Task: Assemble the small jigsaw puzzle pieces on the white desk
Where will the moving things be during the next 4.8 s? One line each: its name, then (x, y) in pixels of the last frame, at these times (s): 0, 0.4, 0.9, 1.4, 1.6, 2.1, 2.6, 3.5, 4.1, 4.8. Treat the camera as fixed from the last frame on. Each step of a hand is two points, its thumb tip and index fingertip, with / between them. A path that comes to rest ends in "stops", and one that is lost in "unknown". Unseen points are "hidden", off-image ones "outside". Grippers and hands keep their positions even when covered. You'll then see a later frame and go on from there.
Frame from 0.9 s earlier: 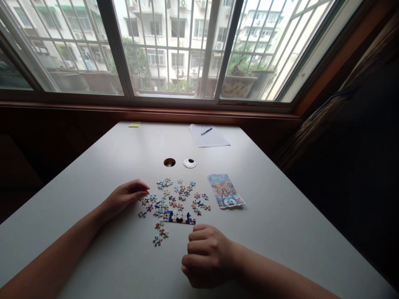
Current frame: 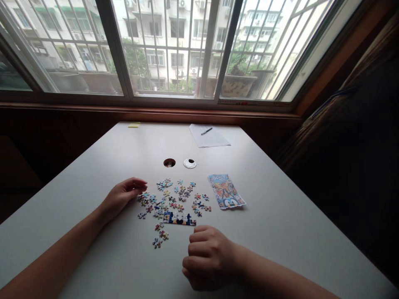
right hand: (183, 274)/(196, 271) (185, 271)/(193, 270) (186, 266)/(191, 267) (185, 263)/(191, 265) (185, 263)/(192, 265) (185, 261)/(192, 263) (184, 259)/(191, 259) stops

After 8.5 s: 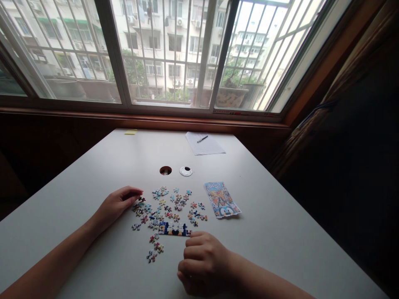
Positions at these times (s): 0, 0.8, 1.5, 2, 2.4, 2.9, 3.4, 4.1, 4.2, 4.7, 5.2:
left hand: (139, 197)/(142, 194) (139, 197)/(142, 194) (138, 198)/(142, 194) (139, 197)/(142, 193) (139, 197)/(142, 193) (140, 197)/(143, 193) (140, 197)/(143, 194) (140, 197)/(142, 194) (140, 198)/(142, 194) (141, 199)/(145, 197) (159, 236)/(171, 232)
right hand: (179, 277)/(188, 276) (179, 277)/(188, 276) (179, 277)/(188, 276) (179, 277)/(189, 275) (179, 278)/(189, 275) (179, 277)/(189, 277) (179, 280)/(192, 278) (185, 258)/(190, 260) (192, 231)/(188, 233) (202, 221)/(196, 216) (202, 220)/(196, 218)

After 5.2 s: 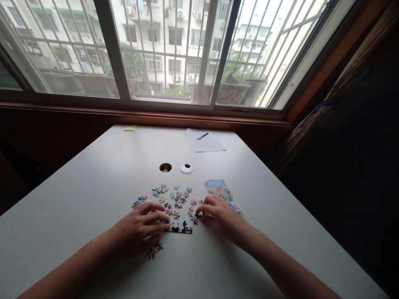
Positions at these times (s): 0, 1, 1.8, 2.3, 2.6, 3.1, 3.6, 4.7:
dark blue puzzle piece: (199, 215) (185, 228) (183, 231) stops
assembled puzzle strip: (176, 228) (184, 240) stops
left hand: (159, 233)/(172, 229) (165, 245)/(180, 241) (166, 246)/(182, 241) stops
right hand: (202, 217)/(196, 215) (187, 226)/(184, 225) (188, 227)/(186, 228) (187, 234)/(184, 230) (189, 233)/(185, 232) (187, 231)/(186, 231) (187, 232)/(186, 231) (191, 240)/(184, 238)

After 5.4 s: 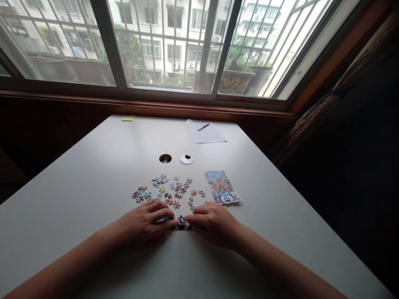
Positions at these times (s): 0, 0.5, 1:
left hand: (167, 231)/(180, 224) (152, 203)/(161, 202) (146, 194)/(154, 193)
right hand: (192, 223)/(185, 221) (197, 209)/(191, 207) (196, 209)/(191, 209)

